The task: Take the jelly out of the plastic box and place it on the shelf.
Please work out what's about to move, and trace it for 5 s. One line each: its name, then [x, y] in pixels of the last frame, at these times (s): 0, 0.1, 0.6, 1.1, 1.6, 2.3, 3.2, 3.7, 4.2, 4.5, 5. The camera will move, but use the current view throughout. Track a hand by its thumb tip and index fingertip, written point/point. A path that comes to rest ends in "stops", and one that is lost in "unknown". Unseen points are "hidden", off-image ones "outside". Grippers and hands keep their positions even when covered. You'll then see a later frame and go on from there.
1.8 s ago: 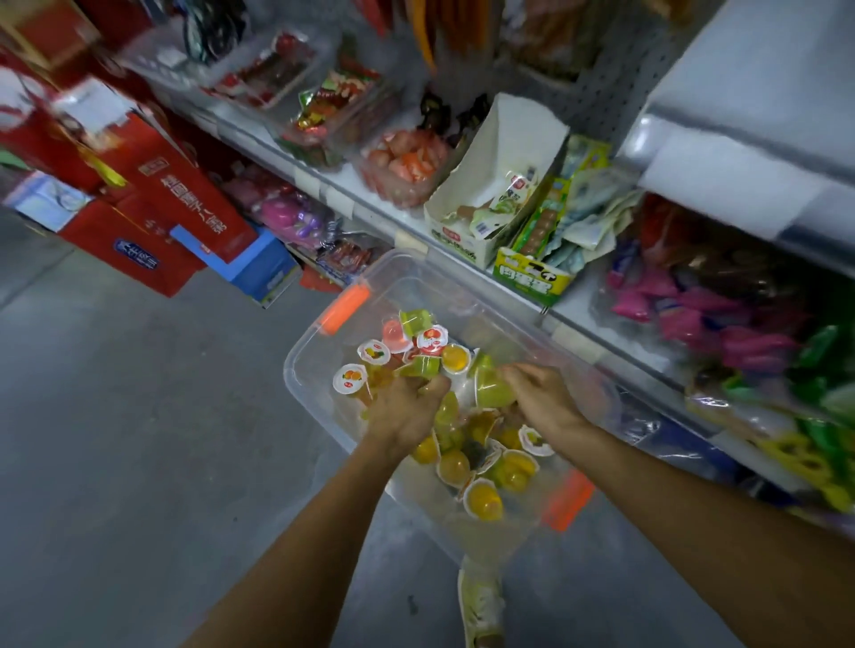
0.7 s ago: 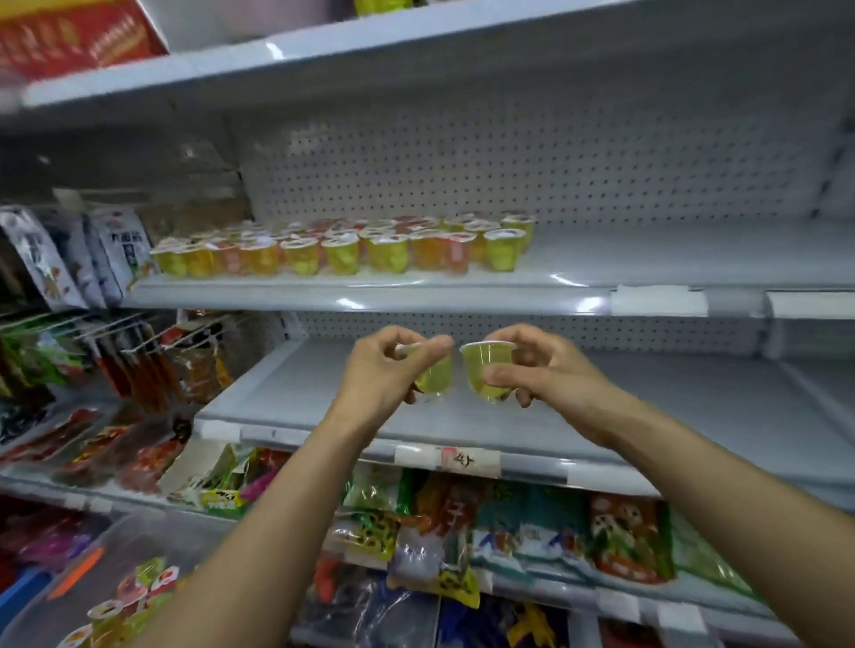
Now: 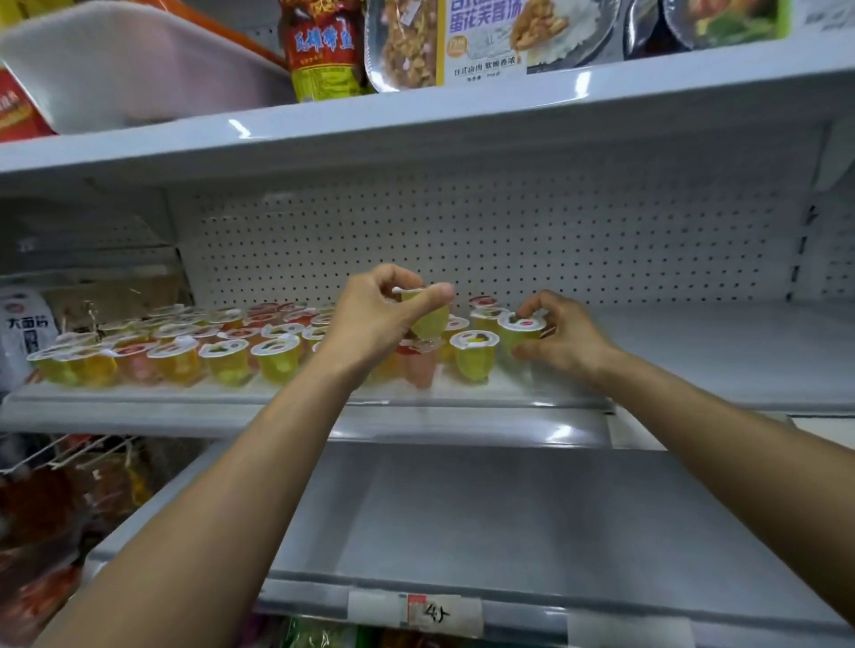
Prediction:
green jelly cup: [427, 313] [429, 307] [481, 275] [533, 278] [524, 306] stops
left hand: [461, 283]/[429, 289] [459, 279]/[429, 285] [504, 248]/[463, 235] [510, 266]/[496, 264] [498, 300]/[482, 286] [492, 297]/[486, 279] outside outside outside outside outside
right hand: [514, 353]/[519, 324] [509, 354]/[514, 326] [490, 279]/[493, 234] [523, 295]/[533, 263] [520, 320]/[528, 292] [543, 301]/[539, 275] outside outside outside outside outside

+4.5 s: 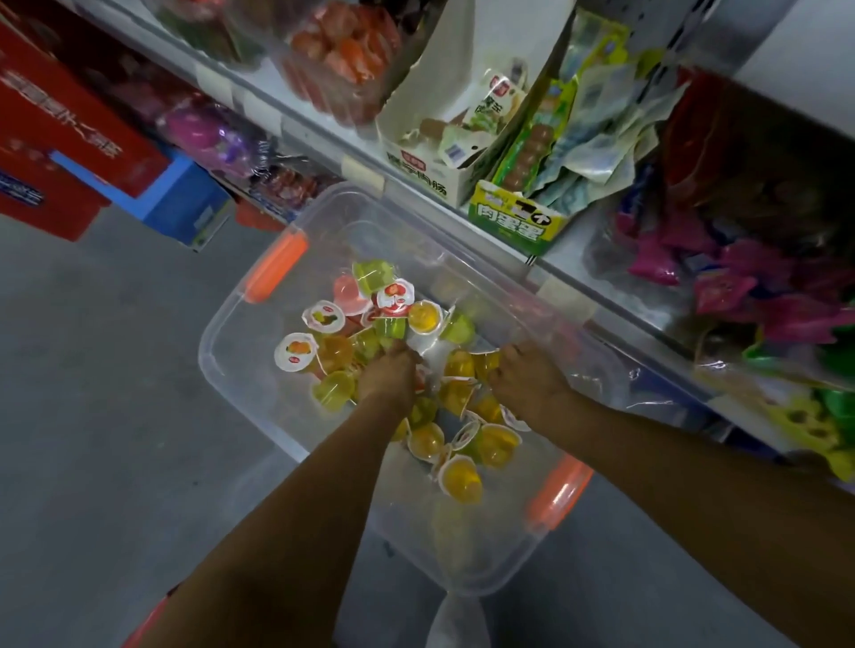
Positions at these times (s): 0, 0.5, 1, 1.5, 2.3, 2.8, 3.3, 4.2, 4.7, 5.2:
green jelly cup: hidden [496, 394] outside hidden hidden hidden hidden hidden hidden hidden
pink jelly cup: hidden [429, 370] outside hidden hidden hidden hidden hidden hidden hidden
left hand: [418, 381]/[416, 357] [437, 361]/[406, 345] outside unknown
right hand: [516, 387]/[500, 367] [519, 411]/[491, 368] outside unknown

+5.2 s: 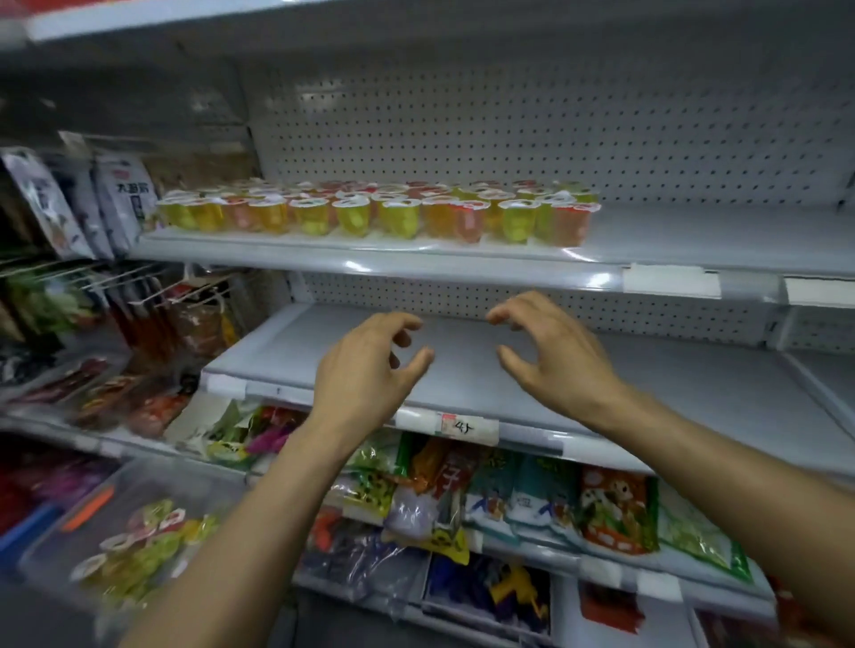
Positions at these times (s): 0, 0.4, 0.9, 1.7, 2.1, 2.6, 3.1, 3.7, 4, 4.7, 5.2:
green jelly cup: hidden hidden [167, 524] [197, 542] [208, 549] [203, 505] [349, 455] [577, 325] [632, 232] [603, 212] [603, 214]
orange jelly cup: hidden hidden hidden hidden [191, 555] [173, 529] [294, 465] [499, 305] [522, 207] [540, 146] [597, 119]
left hand: [432, 348]/[422, 319] [244, 449]/[240, 431] [101, 538]/[98, 540] [194, 562]/[197, 559] [185, 554]/[181, 553] [163, 524]/[157, 533] [293, 456]/[301, 462] [534, 286]/[505, 296] [554, 180]/[527, 196] [566, 116]/[542, 141] [624, 85]/[598, 114]
right hand: [498, 347]/[486, 319] [304, 435]/[292, 414] [176, 505]/[177, 500] [218, 552]/[217, 552] [192, 559]/[204, 548] [193, 508]/[206, 488] [344, 440]/[340, 427] [566, 310]/[569, 305] [622, 218]/[629, 210] [592, 208]/[596, 200] [595, 122]/[607, 77]

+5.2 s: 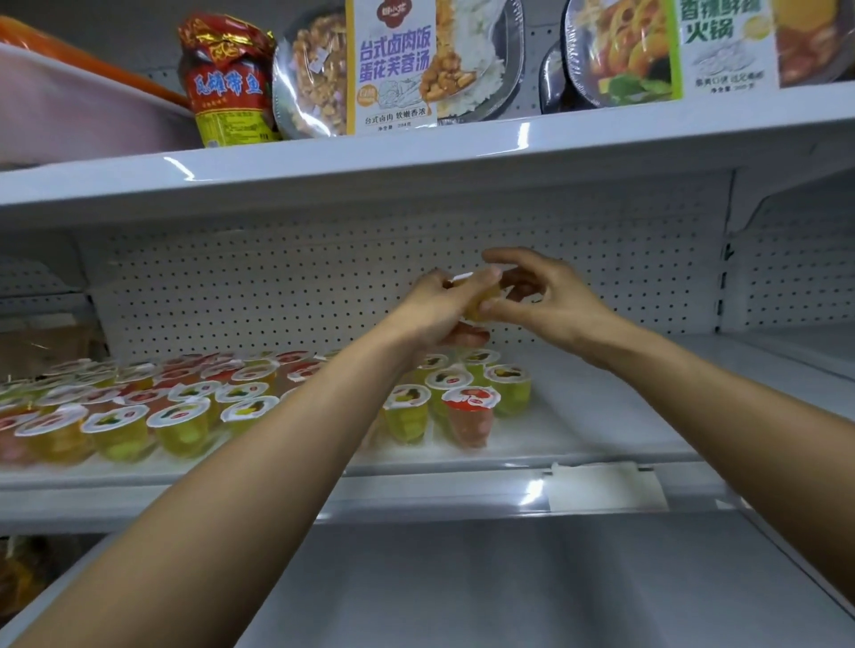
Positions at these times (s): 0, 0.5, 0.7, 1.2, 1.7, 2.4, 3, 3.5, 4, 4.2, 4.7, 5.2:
orange jelly cup: [478, 297] [524, 328] [514, 343] stops
left hand: [500, 266]/[480, 287] [474, 325]/[475, 320] [482, 341]/[476, 330] [473, 337]/[470, 331] [467, 353]/[455, 326] outside outside outside outside outside outside outside
right hand: [477, 304]/[480, 255] [516, 345]/[523, 314] [509, 353]/[514, 326] [502, 358]/[507, 331] [545, 360]/[536, 330] outside outside outside outside outside outside outside

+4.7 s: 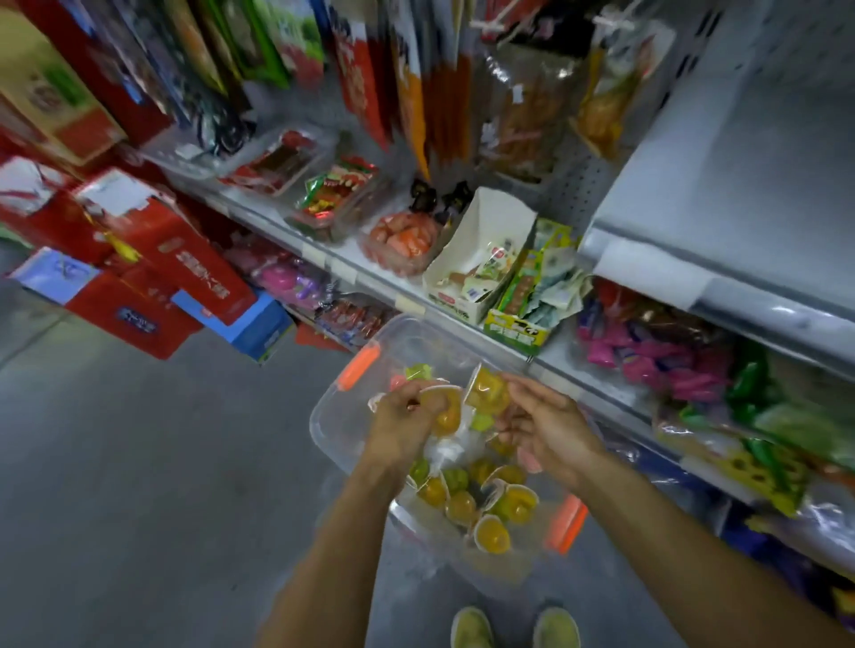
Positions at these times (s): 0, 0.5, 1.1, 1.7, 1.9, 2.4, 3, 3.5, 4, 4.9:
orange jelly cup: [486, 389] outside hidden hidden hidden hidden hidden hidden hidden hidden
orange jelly cup: [442, 409] outside hidden hidden hidden hidden hidden hidden hidden hidden
left hand: [451, 399]/[454, 399] outside unknown
right hand: [508, 388]/[495, 382] outside unknown

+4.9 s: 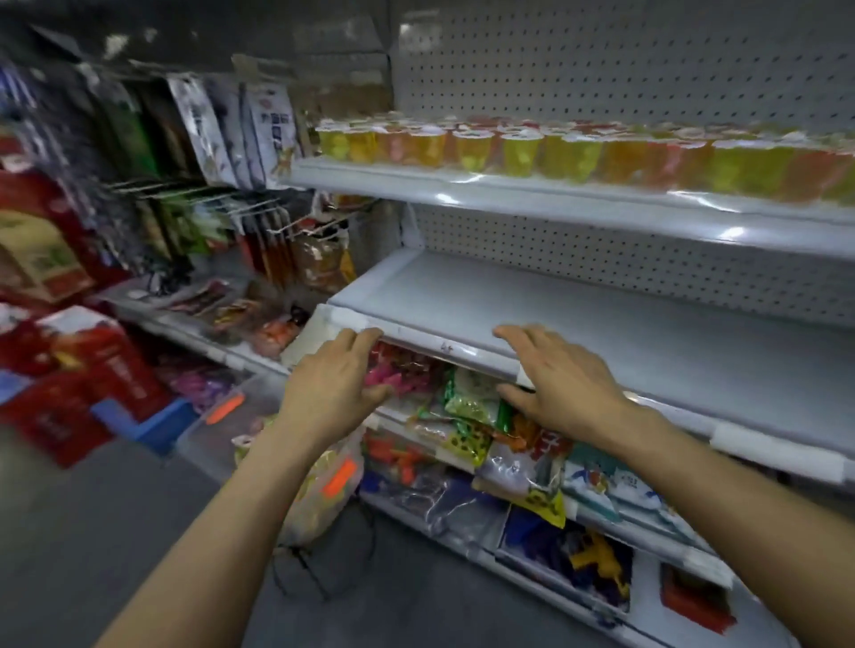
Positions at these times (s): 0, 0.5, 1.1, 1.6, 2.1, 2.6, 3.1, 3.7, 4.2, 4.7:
red jelly cup: hidden [282, 432] [282, 432] [285, 439] [279, 440] [274, 421] [311, 364] [600, 336] outside outside
yellow-green jelly cup: hidden hidden [225, 422] [239, 444] [243, 449] [250, 425] [285, 364] [541, 328] outside outside
left hand: [394, 384]/[379, 329] [214, 370]/[206, 345] [232, 430]/[223, 427] [253, 435]/[235, 447] [252, 445]/[234, 449] [256, 416]/[255, 431] [296, 356]/[293, 370] [566, 333]/[543, 325] outside outside
right hand: [492, 377]/[491, 319] [280, 364]/[280, 336] [273, 420]/[271, 409] [270, 448]/[296, 434] [262, 446]/[288, 437] [257, 418]/[270, 429] [298, 354]/[310, 363] [579, 350]/[591, 323] outside outside

